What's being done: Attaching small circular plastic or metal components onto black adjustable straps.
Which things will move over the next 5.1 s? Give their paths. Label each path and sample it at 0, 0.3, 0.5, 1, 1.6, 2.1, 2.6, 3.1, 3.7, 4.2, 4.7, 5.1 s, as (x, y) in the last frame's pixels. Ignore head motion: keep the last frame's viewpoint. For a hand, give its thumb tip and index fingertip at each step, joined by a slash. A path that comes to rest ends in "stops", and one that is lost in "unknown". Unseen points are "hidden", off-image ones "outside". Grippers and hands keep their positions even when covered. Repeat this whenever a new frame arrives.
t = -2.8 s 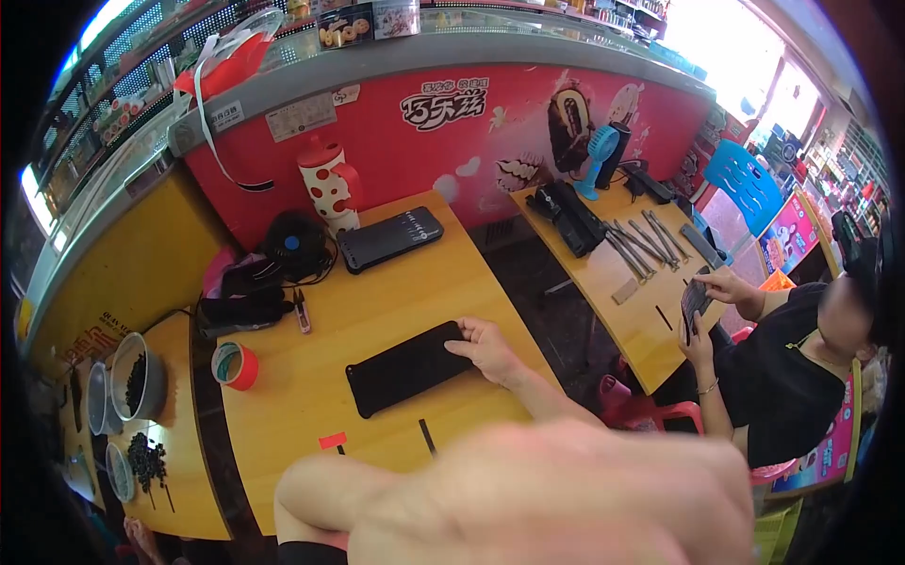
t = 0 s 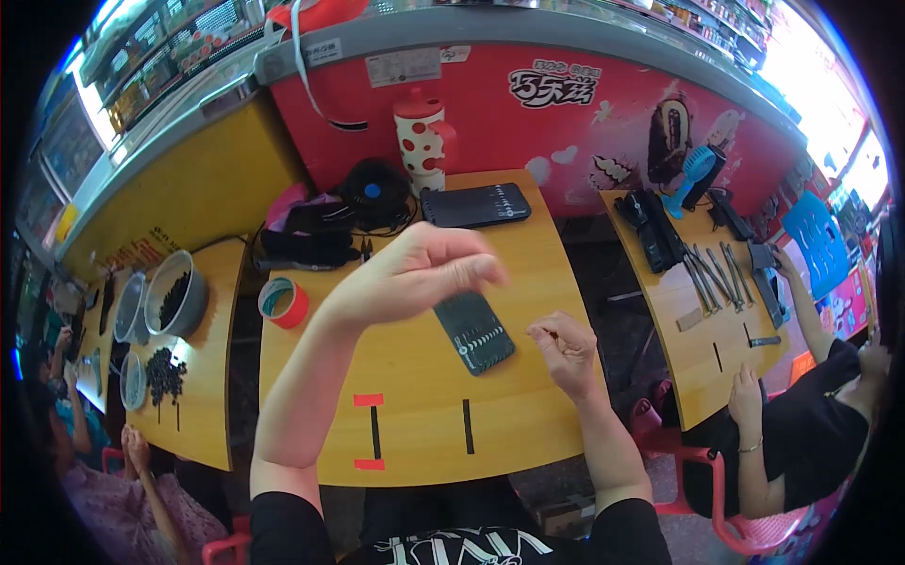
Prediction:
stack of black straps with white print: (472, 329) (465, 318) (466, 323) (440, 327) (478, 326) (476, 321) (477, 319) (480, 316) (468, 307) (472, 308) (480, 302) (493, 276)
right hand: (530, 330)/(531, 334) (532, 331)/(532, 333) (519, 337)/(522, 329) (503, 357)/(513, 317) (549, 314)/(551, 298) (556, 310)/(552, 296) (558, 304)/(548, 293) (557, 306)/(548, 298) (534, 330)/(531, 293) (537, 322)/(535, 298) (548, 311)/(544, 297) (560, 286)/(555, 277)

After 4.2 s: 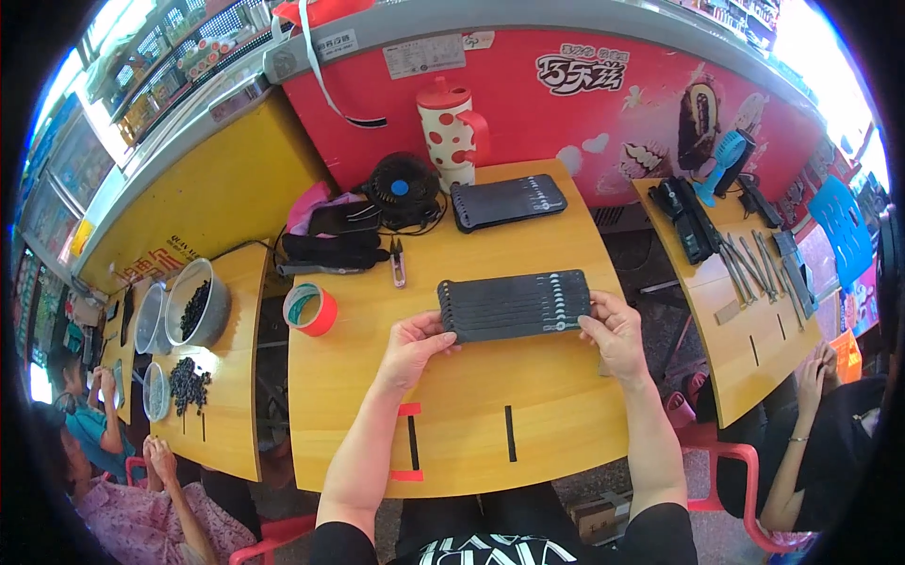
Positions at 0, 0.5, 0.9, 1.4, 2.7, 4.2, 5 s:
stack of black straps with white print: (515, 307) (525, 300) (538, 271) (530, 185) (509, 196) (506, 198) (501, 197)
left hand: (453, 335)/(458, 314) (460, 317)/(463, 316) (471, 277)/(473, 278) (458, 189)/(465, 174) (463, 198)/(450, 188) (476, 231)/(454, 200) (460, 235)/(444, 208)
right hand: (582, 320)/(580, 295) (593, 308)/(589, 293) (606, 282)/(600, 272) (612, 193)/(607, 179) (556, 189)/(563, 178) (561, 187)/(565, 187) (567, 178)/(564, 186)

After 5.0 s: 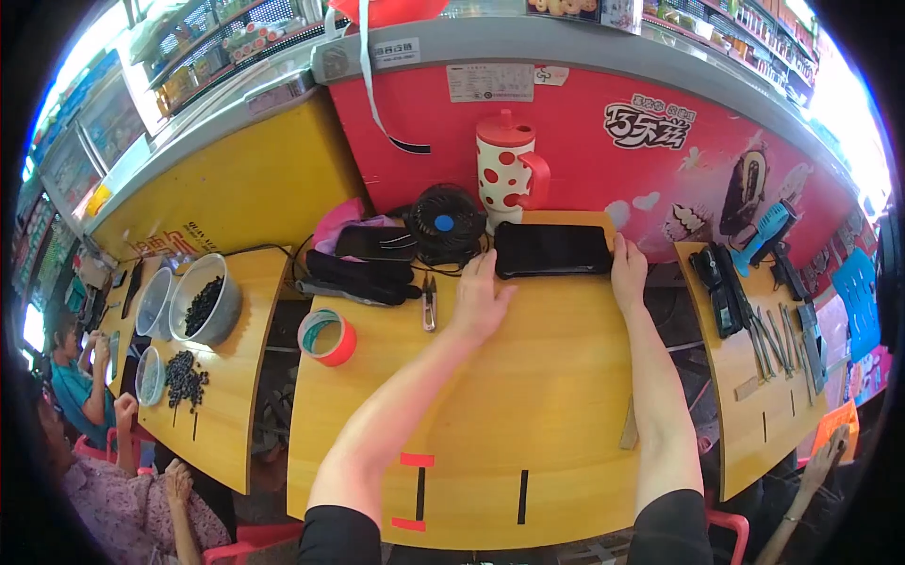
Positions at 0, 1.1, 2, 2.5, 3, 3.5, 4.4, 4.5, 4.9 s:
large bundle of black straps: (361, 277) (361, 277) (361, 277) (361, 277) (361, 277) (386, 267) (374, 268) (377, 268) (346, 265)
left hand: (505, 281)/(494, 251) (428, 280)/(387, 209) (446, 247)/(429, 188) (429, 241)/(406, 182) (296, 301)/(293, 286) (324, 276)/(314, 258) (320, 281)/(316, 274) (327, 283)/(323, 273) (327, 290)/(320, 277)
right hand: (621, 235)/(615, 242) (574, 470)/(571, 468) (559, 476)/(559, 469) (559, 473)/(560, 466) (561, 463)/(562, 458) (567, 465)/(567, 462) (459, 400)/(457, 388) (401, 336)/(399, 315) (343, 280)/(343, 244)

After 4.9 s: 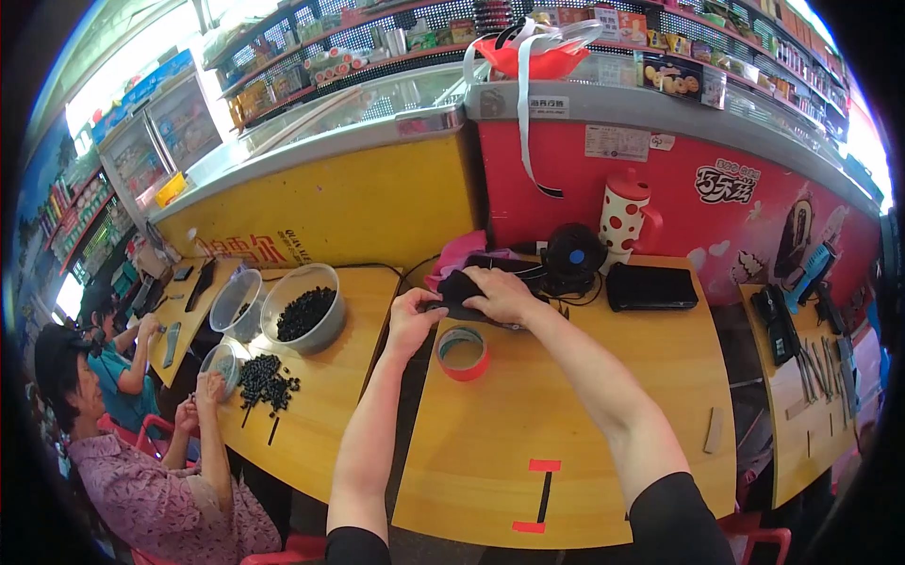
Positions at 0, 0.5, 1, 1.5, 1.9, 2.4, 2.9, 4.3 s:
large bundle of black straps: (461, 292) (464, 295) (471, 291) (481, 272) (526, 338) outside outside (507, 320)
left hand: (446, 313)/(440, 300) (462, 306)/(460, 283) (466, 302)/(465, 281) (475, 284)/(477, 257) (507, 362)/(531, 313) outside outside (503, 325)/(498, 293)
right hand: (466, 305)/(465, 272) (468, 302)/(471, 287) (477, 298)/(478, 288) (490, 281)/(496, 267) (533, 375)/(558, 325) unknown

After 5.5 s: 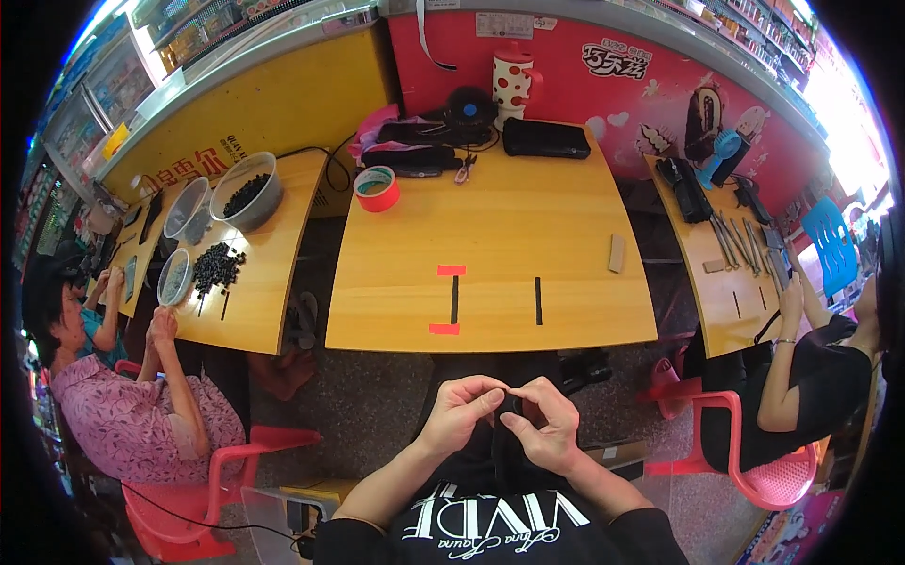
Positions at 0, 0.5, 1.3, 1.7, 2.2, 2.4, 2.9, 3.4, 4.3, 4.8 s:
small bunch of black straps: (503, 431) (464, 381) (490, 361) (488, 367) (499, 417) (513, 414) (608, 439) (614, 468) (504, 427) (512, 458)
small bunch of black straps: hidden hidden hidden hidden (480, 421) (468, 434) (278, 317) (399, 167) (417, 182) (417, 182)
left hand: (497, 395)/(510, 391) (419, 329)/(439, 323) (505, 432)/(503, 417) (499, 444)/(499, 428) (491, 493)/(507, 470) (448, 487)/(443, 477) (267, 352)/(253, 351) (376, 153)/(370, 141) (488, 445)/(499, 406) (495, 462)/(506, 452)
right hand: (505, 417)/(513, 394) (498, 444)/(491, 404) (507, 424)/(512, 379) (501, 432)/(507, 385) (488, 477)/(488, 421) (516, 471)/(516, 415) (637, 467)/(602, 429) (553, 455)/(527, 419) (525, 436)/(513, 420) (522, 461)/(520, 457)

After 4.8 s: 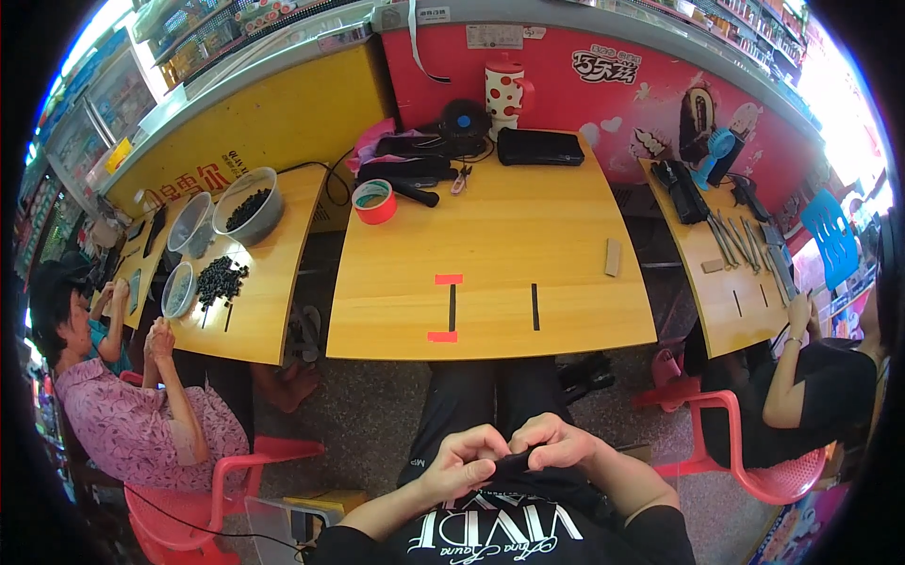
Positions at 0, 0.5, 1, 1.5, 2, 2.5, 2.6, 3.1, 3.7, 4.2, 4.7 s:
small bunch of black straps: (511, 462) (515, 456) (493, 441) (489, 434) (500, 449) (495, 425) (498, 424) (510, 420) (524, 415) (505, 420) (521, 420)
left hand: (493, 465)/(505, 455) (497, 470)/(495, 474) (481, 443)/(476, 440) (485, 437)/(479, 433) (505, 453)/(492, 446) (482, 406)/(494, 405) (494, 415)/(497, 407) (493, 421)/(491, 400) (469, 400)/(478, 401) (487, 403)/(495, 410) (501, 413)/(506, 417)
right hand: (521, 464)/(520, 461) (510, 436)/(498, 431) (515, 439)/(506, 432) (500, 453)/(493, 441) (504, 436)/(507, 411) (510, 409)/(500, 398) (486, 450)/(467, 441) (489, 449)/(470, 438) (610, 370)/(552, 364) (547, 383)/(538, 391) (559, 353)/(542, 354)

